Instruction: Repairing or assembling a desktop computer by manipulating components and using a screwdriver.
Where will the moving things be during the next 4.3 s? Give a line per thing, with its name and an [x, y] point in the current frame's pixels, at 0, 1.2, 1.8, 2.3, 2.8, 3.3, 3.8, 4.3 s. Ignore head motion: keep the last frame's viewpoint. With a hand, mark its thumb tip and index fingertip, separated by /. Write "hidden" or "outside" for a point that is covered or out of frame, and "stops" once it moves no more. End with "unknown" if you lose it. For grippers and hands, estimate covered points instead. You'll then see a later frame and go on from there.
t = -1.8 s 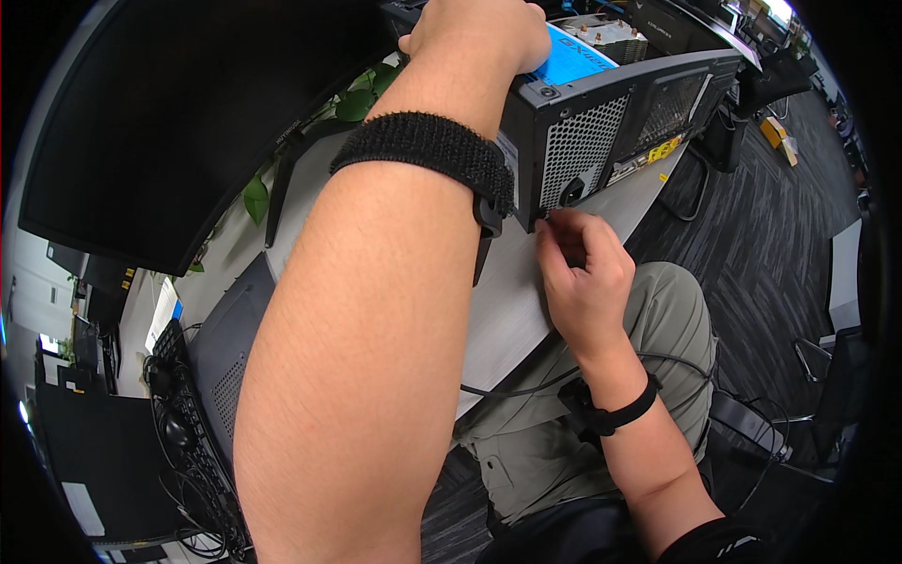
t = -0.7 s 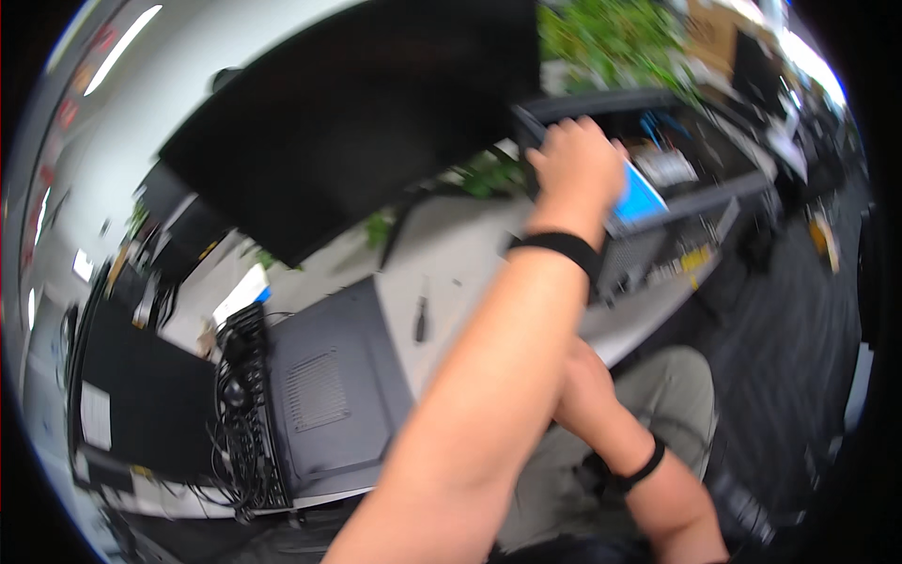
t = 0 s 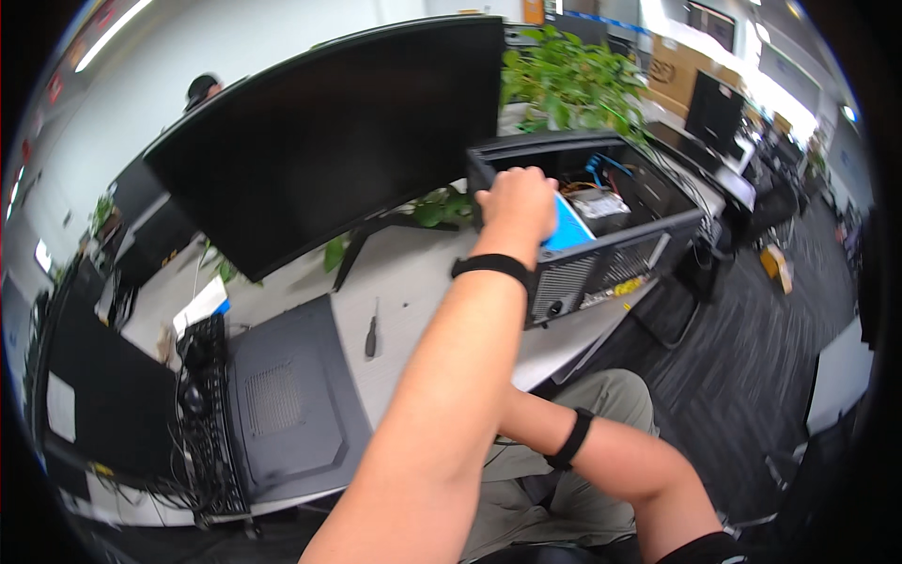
black-handled screwdriver: [372, 334] hidden [368, 329] [452, 343] [561, 355] [560, 360] [552, 357] [551, 355]
right hand: [426, 399]/[421, 360] [376, 379]/[371, 353] [382, 383]/[375, 361] [429, 376]/[422, 361] [552, 375]/[547, 359] [548, 376]/[546, 366] [540, 371]/[537, 363] [540, 368]/[543, 359]

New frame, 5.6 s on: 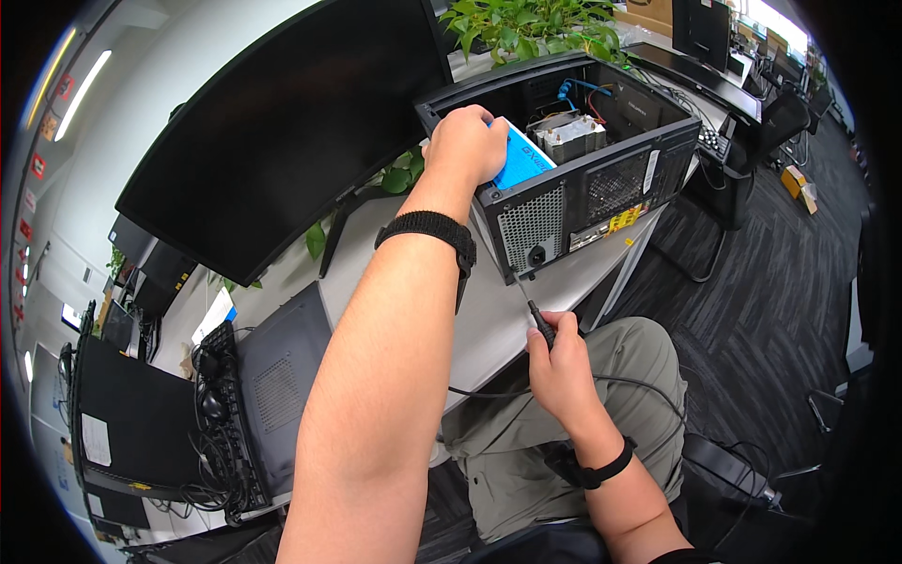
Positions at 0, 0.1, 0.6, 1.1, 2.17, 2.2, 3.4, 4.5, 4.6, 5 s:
right hand: [536, 326]/[545, 319] [537, 326]/[540, 327] [535, 315]/[533, 319] [522, 316]/[526, 320] [528, 317]/[538, 318] [528, 319]/[538, 322] [529, 309]/[545, 306] [525, 306]/[538, 313] [527, 301]/[536, 312] [528, 297]/[539, 306]

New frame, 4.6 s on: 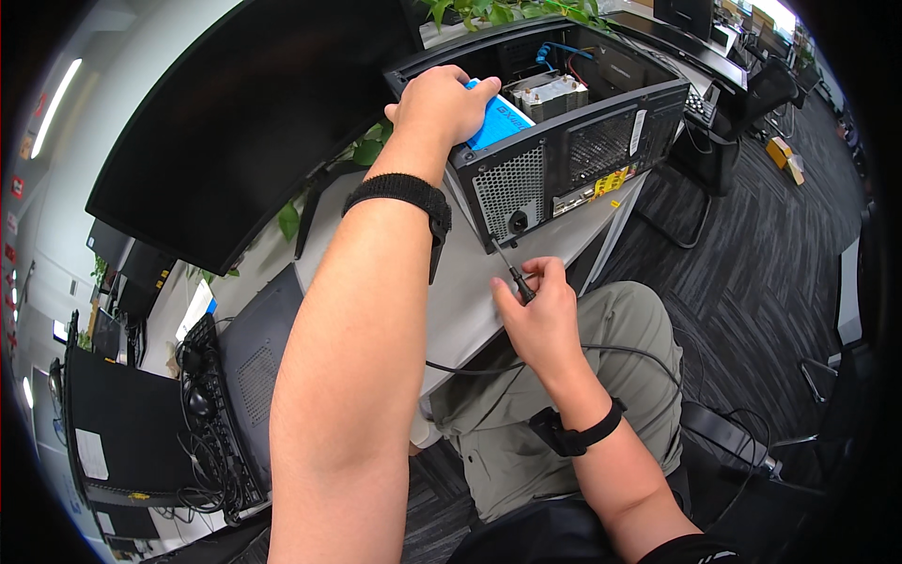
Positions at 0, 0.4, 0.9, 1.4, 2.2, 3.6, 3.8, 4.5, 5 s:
black-handled screwdriver: [514, 274] [516, 273] [513, 271] [508, 267] [502, 261] [466, 297] [467, 298] [430, 306] [428, 297]
left hand: [493, 87]/[462, 85] [493, 86]/[462, 85] [493, 86]/[462, 84] [493, 87]/[462, 84] [491, 88]/[461, 86] [468, 89]/[460, 91] [466, 91]/[462, 91] [454, 83]/[455, 89] [454, 84]/[453, 90]
right hand: [511, 270]/[522, 280] [512, 265]/[524, 275] [509, 267]/[522, 277] [506, 267]/[514, 280] [500, 260]/[500, 274] [464, 304]/[468, 290] [462, 303]/[468, 290] [444, 312]/[436, 307] [439, 310]/[435, 298]

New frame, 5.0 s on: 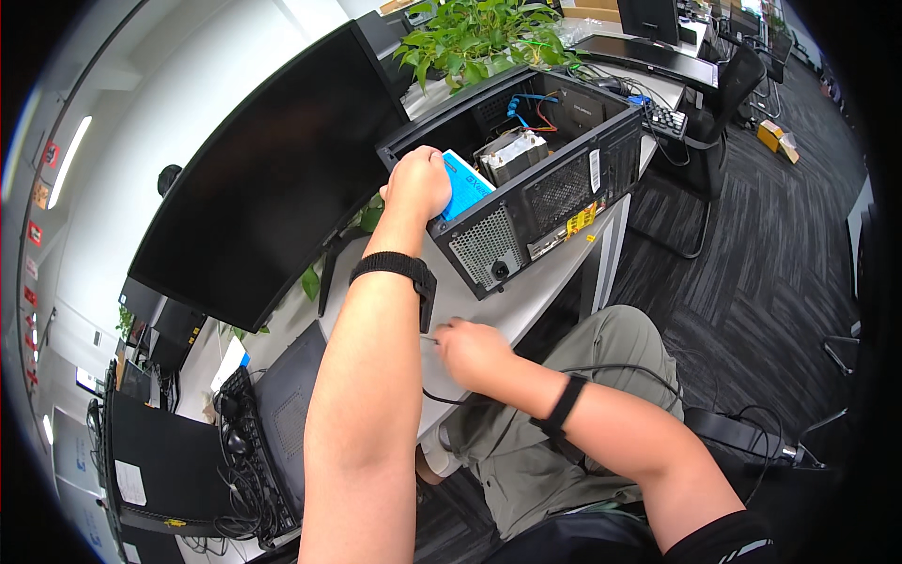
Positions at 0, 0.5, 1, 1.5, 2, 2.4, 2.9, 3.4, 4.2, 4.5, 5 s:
black-handled screwdriver: [435, 341] [550, 266] [542, 267] stops
right hand: [446, 351]/[442, 342] [539, 272]/[543, 266] [530, 273]/[539, 265] stops

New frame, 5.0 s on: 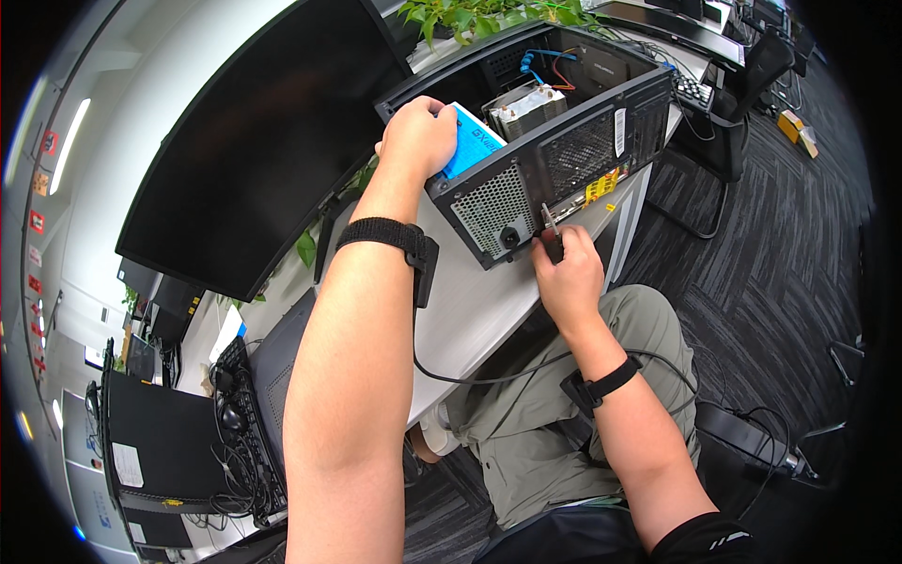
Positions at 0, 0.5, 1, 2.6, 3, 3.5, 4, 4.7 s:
black-handled screwdriver: [552, 237] [549, 236] [547, 235] [569, 274] [566, 271] stops
right hand: [540, 240]/[550, 237] [540, 239]/[550, 235] [539, 239]/[550, 235] [568, 280]/[580, 265] [564, 278]/[575, 273] [564, 276]/[574, 268] [548, 275]/[564, 278] [553, 268]/[568, 271]

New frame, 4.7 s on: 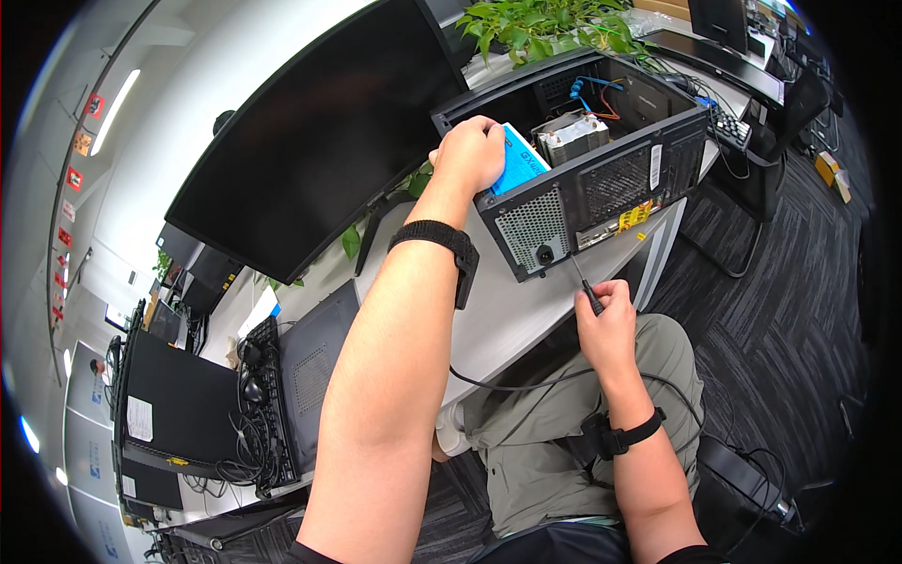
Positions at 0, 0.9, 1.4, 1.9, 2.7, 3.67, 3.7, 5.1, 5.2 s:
right hand: [581, 288]/[596, 293] [586, 288]/[599, 293] [590, 301]/[591, 291] [586, 308]/[597, 295] [593, 311]/[596, 299] [594, 315]/[606, 301] [595, 315]/[607, 301] [596, 318]/[604, 310] [597, 317]/[605, 315]

